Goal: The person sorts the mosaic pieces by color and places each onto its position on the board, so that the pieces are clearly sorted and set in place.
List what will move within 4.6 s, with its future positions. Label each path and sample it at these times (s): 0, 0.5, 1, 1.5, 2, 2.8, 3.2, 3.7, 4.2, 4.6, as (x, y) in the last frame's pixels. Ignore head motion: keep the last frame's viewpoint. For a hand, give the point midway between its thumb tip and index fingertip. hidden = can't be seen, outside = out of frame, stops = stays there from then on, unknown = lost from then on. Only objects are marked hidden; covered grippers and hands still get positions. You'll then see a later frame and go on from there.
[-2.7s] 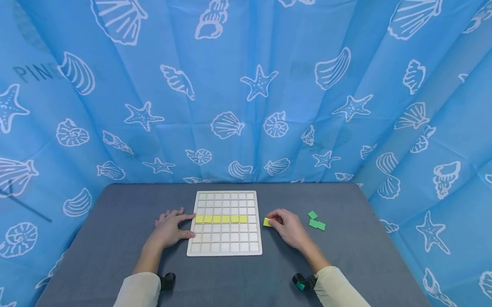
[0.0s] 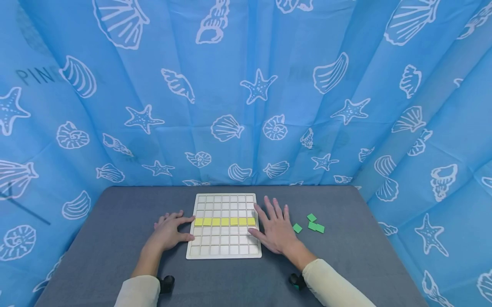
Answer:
green square mosaic tile: (297, 229) (297, 229) (297, 229) (297, 229) (296, 228) (293, 227) (283, 225) (270, 224) (253, 224) (238, 226)
right hand: (257, 217) (271, 219) (289, 222) (299, 225) (302, 230) (296, 229) (287, 225) (275, 224) (259, 223) (243, 223)

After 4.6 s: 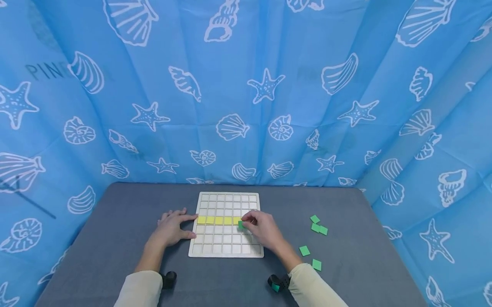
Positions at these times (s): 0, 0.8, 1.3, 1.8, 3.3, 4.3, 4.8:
green square mosaic tile: (241, 225) (212, 226) (201, 228) stops
right hand: (247, 223) (218, 223) (207, 226) (205, 229) (217, 224) (253, 225) (273, 230)

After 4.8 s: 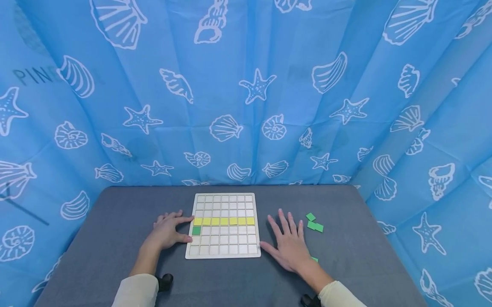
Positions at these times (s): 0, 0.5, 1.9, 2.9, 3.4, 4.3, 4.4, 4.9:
green square mosaic tile: hidden hidden (300, 248) (280, 228) (267, 225) (236, 227) (232, 228) (216, 229)
right hand: (269, 229) (287, 233) (307, 250) (285, 230) (273, 224) (241, 226) (238, 226) (222, 227)

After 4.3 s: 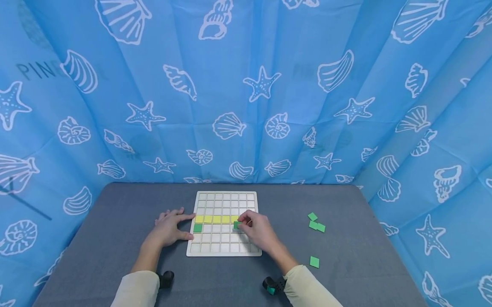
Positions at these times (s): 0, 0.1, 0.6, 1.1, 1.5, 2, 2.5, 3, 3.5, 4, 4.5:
green square mosaic tile: (238, 225) (234, 226) (217, 228) (208, 227) stops
right hand: (243, 224) (240, 225) (224, 225) (214, 226) (212, 227) (212, 228) (214, 223) (217, 226) (230, 226) (245, 228) (266, 230)

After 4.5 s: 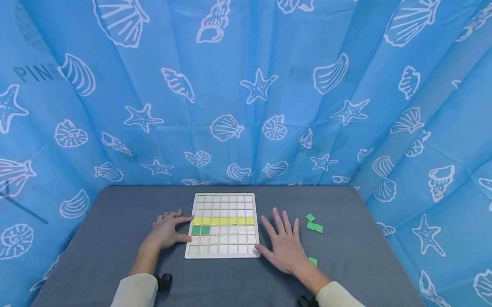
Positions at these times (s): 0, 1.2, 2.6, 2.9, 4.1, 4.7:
green square mosaic tile: (314, 261) (314, 261) (307, 249) (297, 244) (261, 230) (241, 229)
right hand: (264, 231) (310, 248) (315, 252) (301, 243) (267, 230) (247, 227)

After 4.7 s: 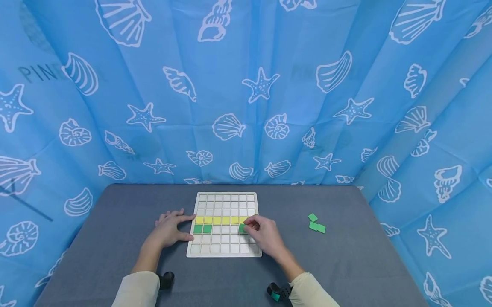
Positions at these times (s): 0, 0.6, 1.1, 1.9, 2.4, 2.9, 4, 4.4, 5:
green square mosaic tile: (242, 229) (223, 228) (217, 229) stops
right hand: (248, 227) (230, 226) (224, 226) (221, 231) (221, 222) (229, 215) (259, 213) (274, 214) (294, 217)

